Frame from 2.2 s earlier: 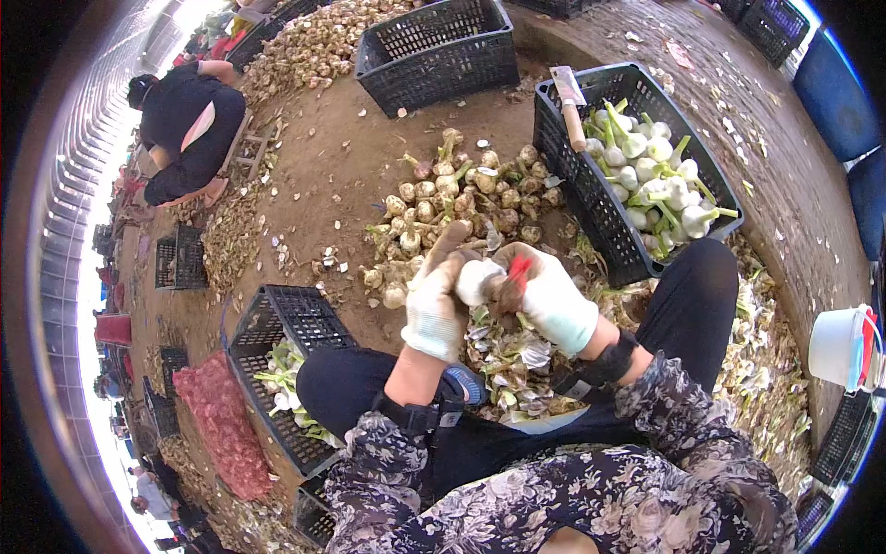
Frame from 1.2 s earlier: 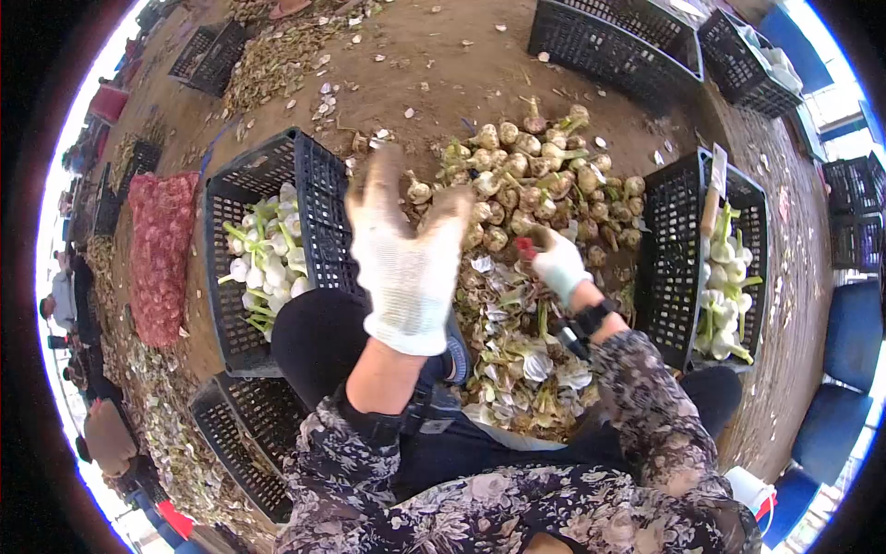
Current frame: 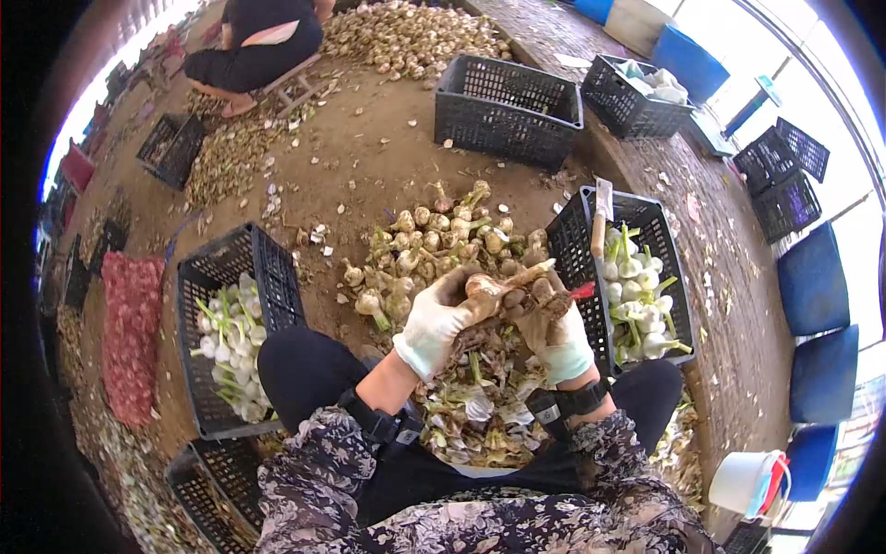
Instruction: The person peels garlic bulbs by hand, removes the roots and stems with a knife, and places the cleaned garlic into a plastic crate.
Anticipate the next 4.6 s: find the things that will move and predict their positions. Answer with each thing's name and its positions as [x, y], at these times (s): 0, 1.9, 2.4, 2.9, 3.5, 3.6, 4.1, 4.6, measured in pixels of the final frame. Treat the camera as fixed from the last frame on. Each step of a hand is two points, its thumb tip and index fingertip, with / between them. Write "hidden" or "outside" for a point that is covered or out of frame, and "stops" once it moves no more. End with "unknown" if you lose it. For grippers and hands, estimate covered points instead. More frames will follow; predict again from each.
small red-handled peeling knife: [579, 292] [586, 280] [557, 315] [548, 304] [551, 311] [546, 314] [548, 314] [572, 303]
garlic bulb with slender stem: [487, 294] [490, 294] [501, 312] [502, 313] [503, 305] [500, 307] [501, 316] [505, 316]
left hand: [492, 298]/[489, 275] [500, 311]/[494, 270] [512, 336]/[507, 281] [510, 333]/[500, 285] [508, 326]/[503, 277] [510, 329]/[504, 280] [498, 342]/[502, 283] [508, 344]/[503, 284]
right hand: [553, 278]/[534, 272] [546, 299]/[541, 287] [523, 309]/[520, 305] [534, 303]/[531, 294] [521, 311]/[520, 312] [517, 315]/[518, 317] [527, 313]/[516, 314] [546, 307]/[538, 307]

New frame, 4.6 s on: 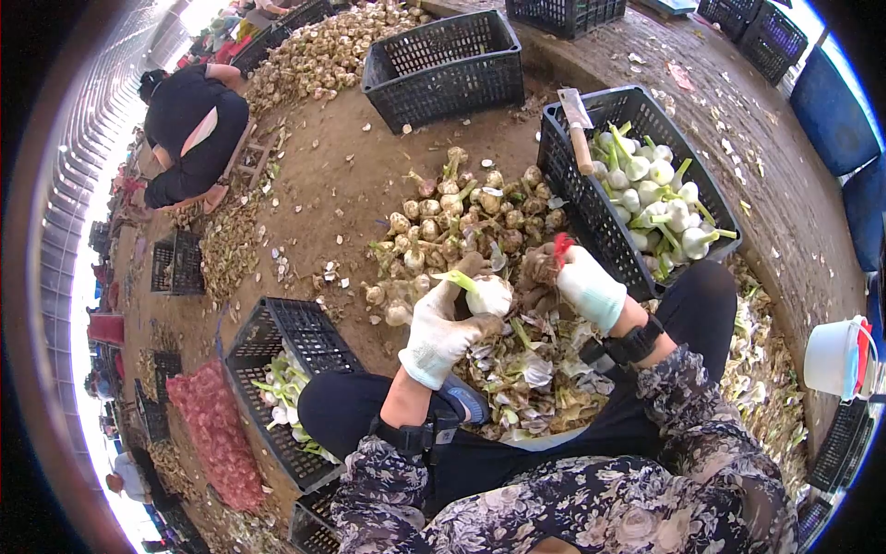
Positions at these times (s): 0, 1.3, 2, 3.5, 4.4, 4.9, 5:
small red-handled peeling knife: [561, 248] [549, 260] [500, 278] [504, 311] [582, 231] [541, 251] [509, 289]
garlic bulb with slender stem: [487, 295] [441, 308] [449, 296] hidden hidden hidden hidden
large garlic bulb with thick stem: hidden hidden hidden [453, 295] [491, 267] [478, 265] [466, 278]
left hand: [499, 324]/[475, 261] [431, 286]/[433, 253] [460, 278]/[428, 262] [418, 271]/[457, 265] [515, 298]/[459, 227] [482, 280]/[452, 232] [431, 263]/[455, 244]
right hand: [531, 265]/[526, 266] [502, 276]/[492, 278] [473, 297]/[461, 281] [498, 288]/[467, 261] [515, 255]/[511, 242] [508, 264]/[507, 243] [503, 276]/[504, 248]

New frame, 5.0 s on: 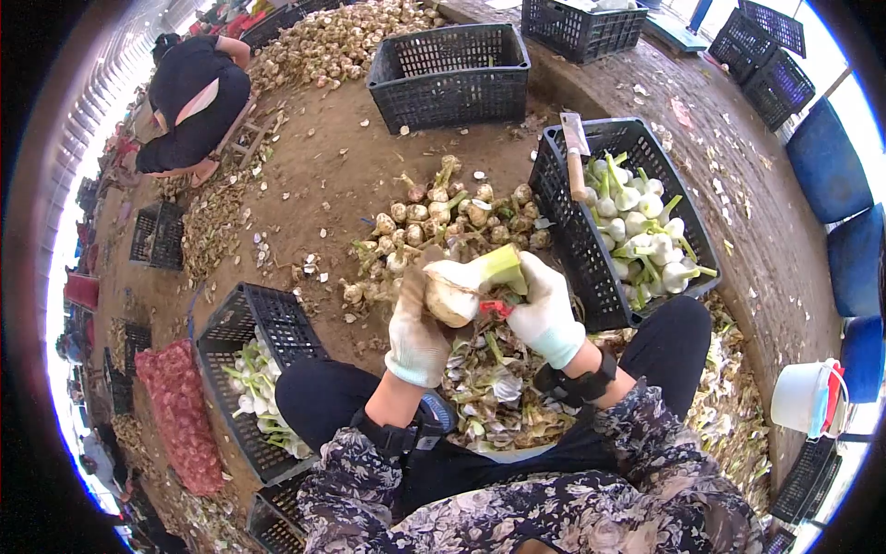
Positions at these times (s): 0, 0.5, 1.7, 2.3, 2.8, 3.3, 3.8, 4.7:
small red-handled peeling knife: [494, 307] [565, 258] [558, 283] [505, 343] [527, 324] [522, 304] [532, 316] [557, 307]
large garlic bulb with thick stem: [454, 292] [477, 285] [477, 304] [477, 304] [481, 305] [475, 313] [469, 313] [440, 318]
left hand: [421, 274]/[446, 257] [465, 293]/[454, 256] [491, 334]/[468, 265] [497, 329]/[464, 261] [497, 326]/[463, 262] [462, 298]/[460, 272] [449, 278]/[464, 263] [413, 281]/[443, 265]
right hand: [489, 294]/[494, 267] [527, 283]/[516, 276] [513, 293]/[507, 290] [508, 317]/[514, 301] [516, 311]/[514, 298] [495, 309]/[494, 292] [497, 307]/[493, 296] [506, 325]/[482, 298]

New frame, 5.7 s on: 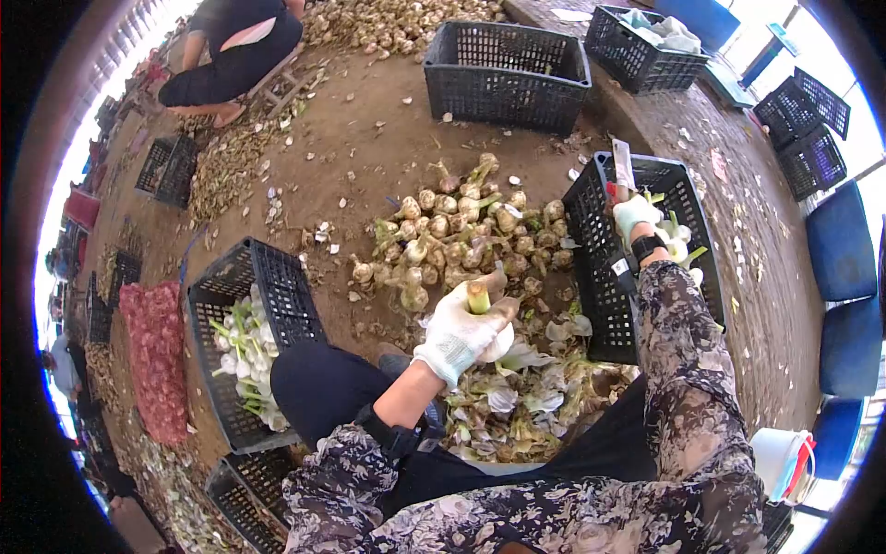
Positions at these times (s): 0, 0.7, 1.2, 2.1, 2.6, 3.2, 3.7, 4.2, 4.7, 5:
wooden-handled cleaver: [624, 177] [500, 342] [562, 300] [610, 263] [519, 355] [501, 379] [475, 330] [535, 266] [429, 301] [427, 309]
small red-handled peeling knife: [611, 194] [531, 398] [570, 363] [606, 332] [559, 411] [539, 405] [498, 378] [537, 312] [469, 374] [464, 379]
large garlic bulb with thick stem: [489, 332] [497, 337] [478, 321] [516, 302] [526, 320] [507, 339] [468, 302] [444, 344] [436, 276] [439, 280]
left hand: [509, 307]/[502, 284] [507, 351]/[512, 348] [499, 310]/[496, 295] [547, 348]/[510, 262] [539, 357]/[525, 292] [526, 359]/[515, 312] [511, 353]/[461, 280] [471, 356]/[442, 295] [463, 309]/[429, 262] [464, 304]/[431, 267]
right hand: [615, 198]/[629, 202] [551, 367]/[549, 351] [569, 347]/[570, 336] [579, 322]/[586, 295] [585, 378]/[579, 361] [563, 380]/[563, 367] [521, 354]/[521, 339] [557, 323]/[555, 309] [500, 342]/[486, 311] [499, 350]/[488, 323]

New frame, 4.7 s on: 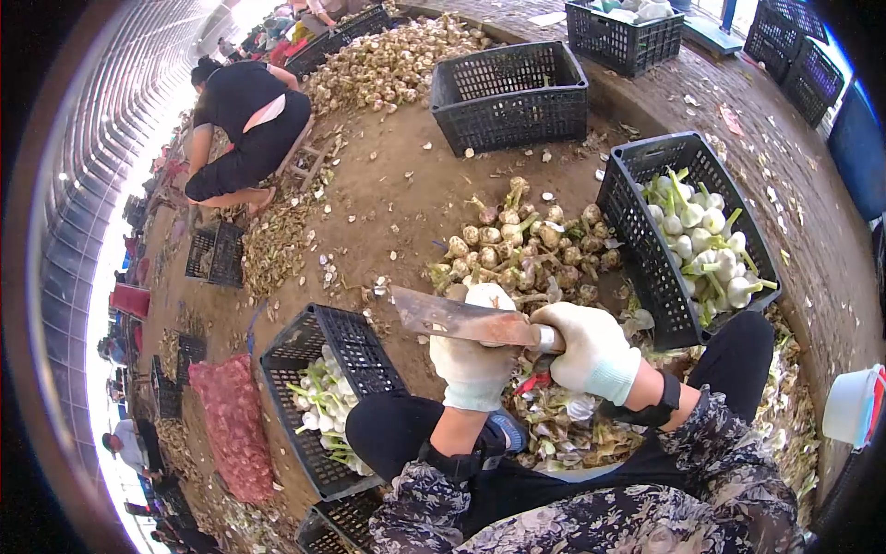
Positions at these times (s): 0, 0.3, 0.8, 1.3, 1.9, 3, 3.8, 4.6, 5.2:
wooden-handled cleaver: [485, 325] [484, 333] [583, 260] [638, 169] [639, 176] stops
small red-handled peeling knife: [532, 384] [528, 389] [589, 309] [622, 196] [612, 351] [500, 314] [609, 247] [583, 276] [608, 279]
large garlic bulb with thick stem: [487, 303] [489, 306] [471, 304] [473, 295] [507, 292] hidden hidden hidden hidden
left hand: [518, 327]/[478, 292] [515, 322]/[480, 296] [442, 300]/[477, 284] [443, 288]/[466, 282] [469, 278]/[502, 275] [367, 270]/[372, 268] [519, 297]/[497, 264] [537, 317]/[486, 256] [505, 292]/[508, 261]
right hand: [554, 349]/[537, 324] [556, 357]/[541, 334] [602, 298]/[608, 287] [636, 187]/[644, 188] [623, 353]/[621, 329] [507, 307]/[506, 281] [573, 260]/[550, 246] [541, 282]/[530, 274] [573, 285]/[565, 272]

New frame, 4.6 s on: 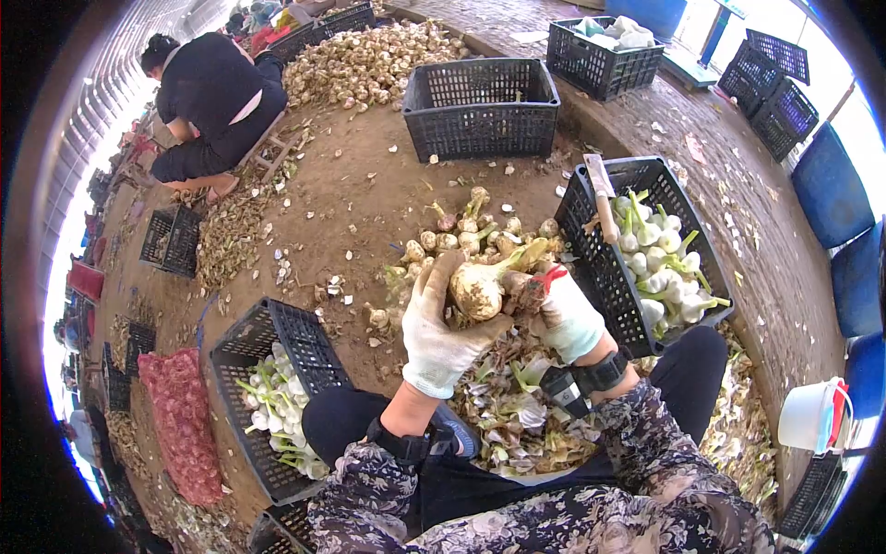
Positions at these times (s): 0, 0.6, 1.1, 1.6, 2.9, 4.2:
small red-handled peeling knife: [550, 278] [572, 284] [552, 338] [547, 293] [543, 290] [538, 327]
round garlic bulb with green stem: [476, 289] [482, 298] [477, 294] [486, 302] [479, 309] [460, 320]
left hand: [502, 318]/[456, 254] [475, 290]/[475, 262] [488, 309]/[478, 267] [502, 328]/[484, 268] [496, 334]/[476, 267] [443, 292]/[431, 252]
right hand: [510, 282]/[498, 275] [539, 288]/[531, 276] [556, 329]/[548, 320] [498, 292]/[504, 280] [513, 295]/[513, 286] [492, 307]/[490, 309]

